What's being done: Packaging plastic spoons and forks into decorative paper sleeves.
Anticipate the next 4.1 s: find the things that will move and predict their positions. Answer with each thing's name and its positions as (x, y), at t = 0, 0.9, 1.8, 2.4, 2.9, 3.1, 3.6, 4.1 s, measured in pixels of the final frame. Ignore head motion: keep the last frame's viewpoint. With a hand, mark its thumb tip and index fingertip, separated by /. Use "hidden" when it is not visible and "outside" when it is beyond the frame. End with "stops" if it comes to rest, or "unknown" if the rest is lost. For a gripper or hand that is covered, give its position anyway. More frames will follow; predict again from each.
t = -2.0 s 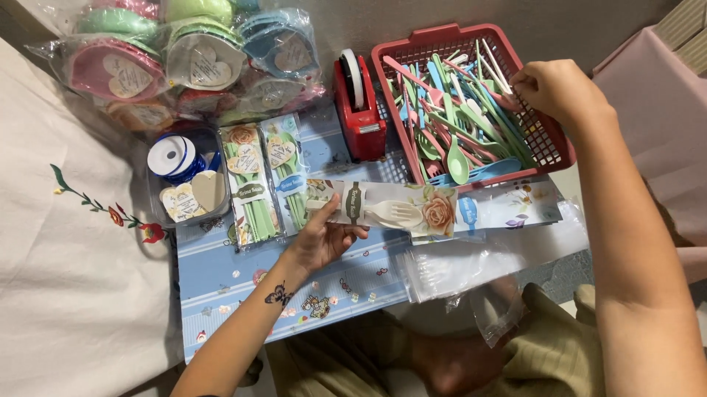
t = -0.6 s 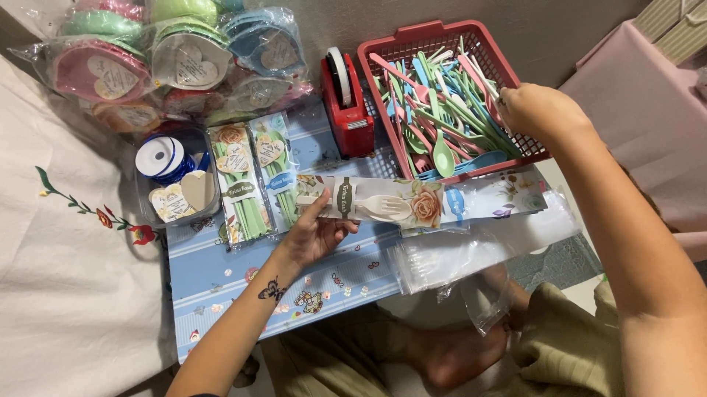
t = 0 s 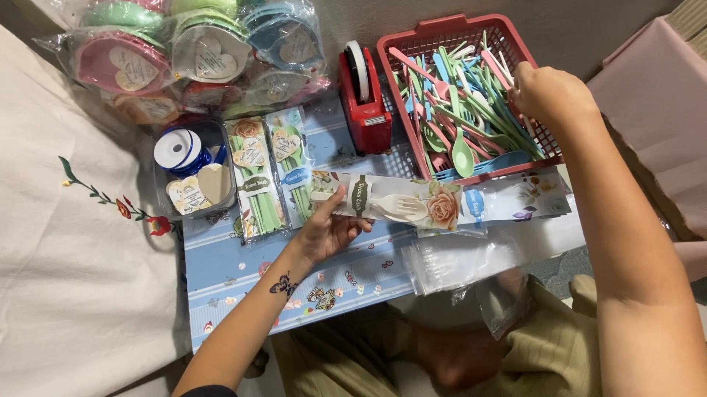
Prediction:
floral sleeve packet with white spoon and fork: (386, 201) (388, 202) (387, 201) (387, 201) (387, 201) (386, 200) (361, 175) (361, 176)
pair of white chopsticks: (508, 75) (513, 84) (519, 90) (566, 72) (554, 106) (560, 106) (569, 134) (571, 125)
left hand: (344, 188)/(372, 203) (346, 189)/(375, 208) (346, 189)/(373, 205) (347, 189)/(373, 203) (346, 188)/(373, 204) (344, 187)/(371, 202) (317, 174)/(344, 181) (317, 175)/(344, 180)
right hand: (520, 89)/(532, 87) (523, 106)/(539, 99) (534, 122)/(543, 137) (605, 68)/(609, 78) (613, 99)/(593, 83) (613, 99)/(605, 84) (655, 116)/(638, 105) (649, 112)/(634, 105)

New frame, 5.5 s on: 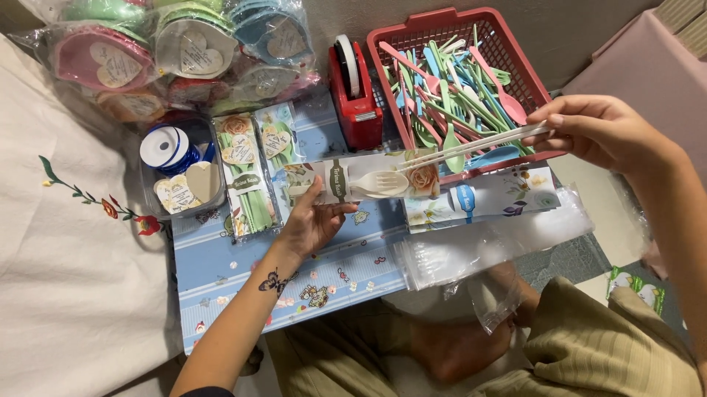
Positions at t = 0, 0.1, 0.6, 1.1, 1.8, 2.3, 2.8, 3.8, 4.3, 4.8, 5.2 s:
floral sleeve packet with white spoon and fork: (362, 180) (363, 178) (371, 183) (373, 183) (379, 193) (379, 192) (263, 315) (260, 341) (261, 344) (263, 346) (256, 348)
pair of white chopsticks: (475, 146) (467, 146) (428, 165) (394, 171) (372, 185) (370, 185) (251, 313) (247, 343) (248, 345) (250, 348) (244, 348)
left hand: (322, 178)/(341, 189) (325, 179)/(328, 196) (335, 185)/(338, 201) (340, 186)/(353, 200) (341, 192)/(362, 206) (338, 190)/(365, 201) (222, 350)/(266, 357) (230, 380)/(239, 389) (230, 383)/(252, 392) (232, 386)/(238, 386) (225, 388)/(255, 396)
right hand: (553, 124)/(531, 121) (548, 121)/(519, 123) (513, 154)/(485, 144) (482, 165)/(473, 159) (440, 187)/(432, 167) (434, 186)/(426, 172) (330, 161)/(329, 160) (190, 179)/(180, 180) (130, 223)/(174, 219) (172, 209)/(187, 210) (178, 201)/(189, 206)

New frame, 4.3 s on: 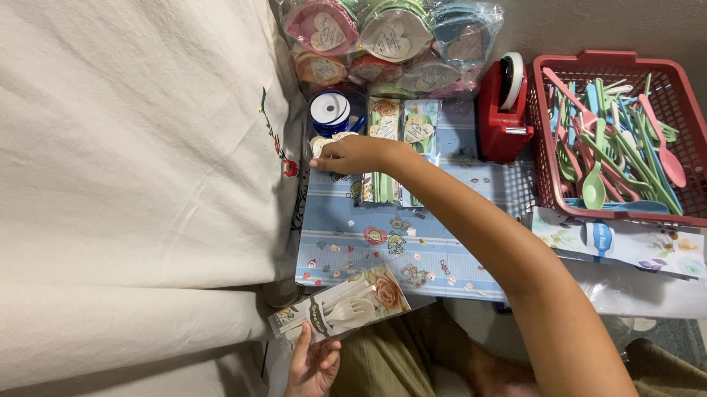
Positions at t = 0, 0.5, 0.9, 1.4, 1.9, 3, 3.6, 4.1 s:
floral sleeve packet with white spoon and fork: (340, 305) (343, 308) (336, 307) (354, 275) (446, 175) (507, 196) (497, 184) (504, 189)
pair of white chopsticks: (329, 302) (332, 304) (326, 303) (344, 269) (439, 164) (502, 187) (492, 176) (498, 180)
heart-shaped paper tag: hidden hidden hidden (354, 132) (626, 178) (575, 222) (571, 202) (562, 200)
left hand: (304, 328)/(324, 342) (308, 331)/(316, 331) (300, 330)/(325, 347) (315, 290)/(354, 288) (422, 162)/(412, 198) (496, 198)/(510, 211) (486, 191)/(507, 191) (494, 185)/(520, 192)
right hand: (311, 163)/(331, 172) (333, 163)/(340, 168) (335, 159)/(338, 166) (350, 116)/(353, 120) (651, 180)/(641, 167) (605, 229)/(593, 223) (628, 224)/(603, 200) (622, 228)/(588, 205)

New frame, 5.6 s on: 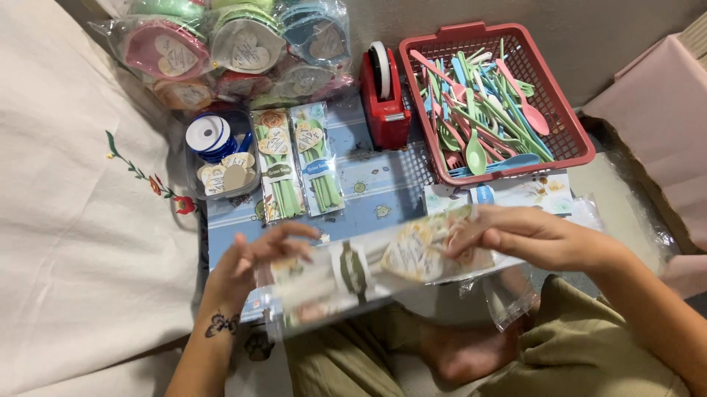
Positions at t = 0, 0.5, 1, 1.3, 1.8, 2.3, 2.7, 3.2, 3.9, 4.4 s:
floral sleeve packet with white spoon and fork: (381, 265) (386, 327) (437, 248) (400, 219) (385, 211) (385, 205) (379, 207) (377, 207) (409, 193) (377, 207)
heart-shaped paper tag: (411, 258) (394, 315) hidden hidden hidden hidden hidden hidden hidden hidden
left hand: (249, 240)/(318, 238) (403, 322)/(416, 296) (418, 251)/(441, 232) (401, 224)/(418, 204) (384, 245)/(385, 239) (367, 241)/(372, 246) (358, 247)/(365, 255) (363, 249)/(352, 242) (359, 252)/(357, 233) (384, 252)/(376, 257)
right hand: (486, 241)/(449, 253) (440, 300)/(443, 314) (463, 259)/(453, 216) (439, 231)/(439, 222) (425, 232)/(428, 227) (414, 235)/(422, 231) (410, 243)/(415, 235) (406, 246)/(404, 232) (454, 188)/(443, 178) (409, 244)/(412, 237)

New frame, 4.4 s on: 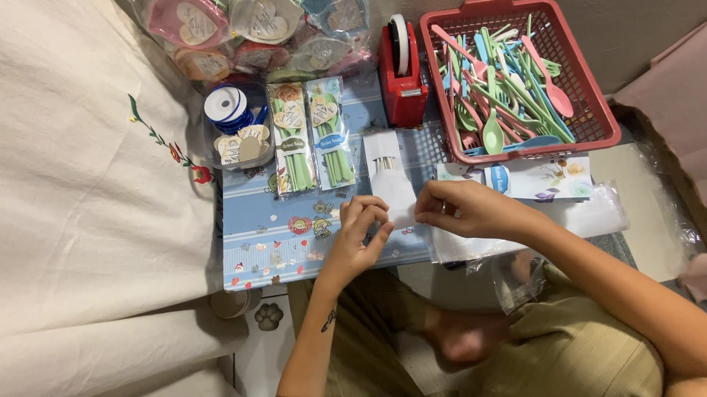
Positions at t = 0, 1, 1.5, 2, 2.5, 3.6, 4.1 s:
left hand: (393, 224)/(385, 229) (366, 226)/(360, 225) (371, 229)/(381, 225) stops
right hand: (420, 218)/(422, 211) (407, 221)/(409, 212) (411, 202)/(413, 197) (426, 113)/(416, 79) (416, 108)/(405, 76) (417, 78)/(416, 77) (413, 93)/(413, 87)

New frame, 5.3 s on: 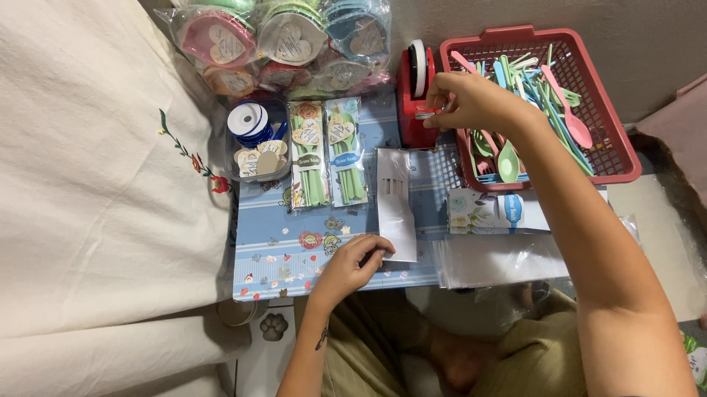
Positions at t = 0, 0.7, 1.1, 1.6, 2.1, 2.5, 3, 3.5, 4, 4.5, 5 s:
right hand: (429, 124)/(434, 107) (418, 137)/(421, 80) (411, 134)/(419, 75) (413, 126)/(419, 77) (433, 95)/(419, 80) (421, 92)/(422, 79) (436, 93)/(421, 80) (446, 85)/(428, 79) (431, 88)/(428, 71) (432, 98)/(429, 69) (431, 100)/(428, 68)

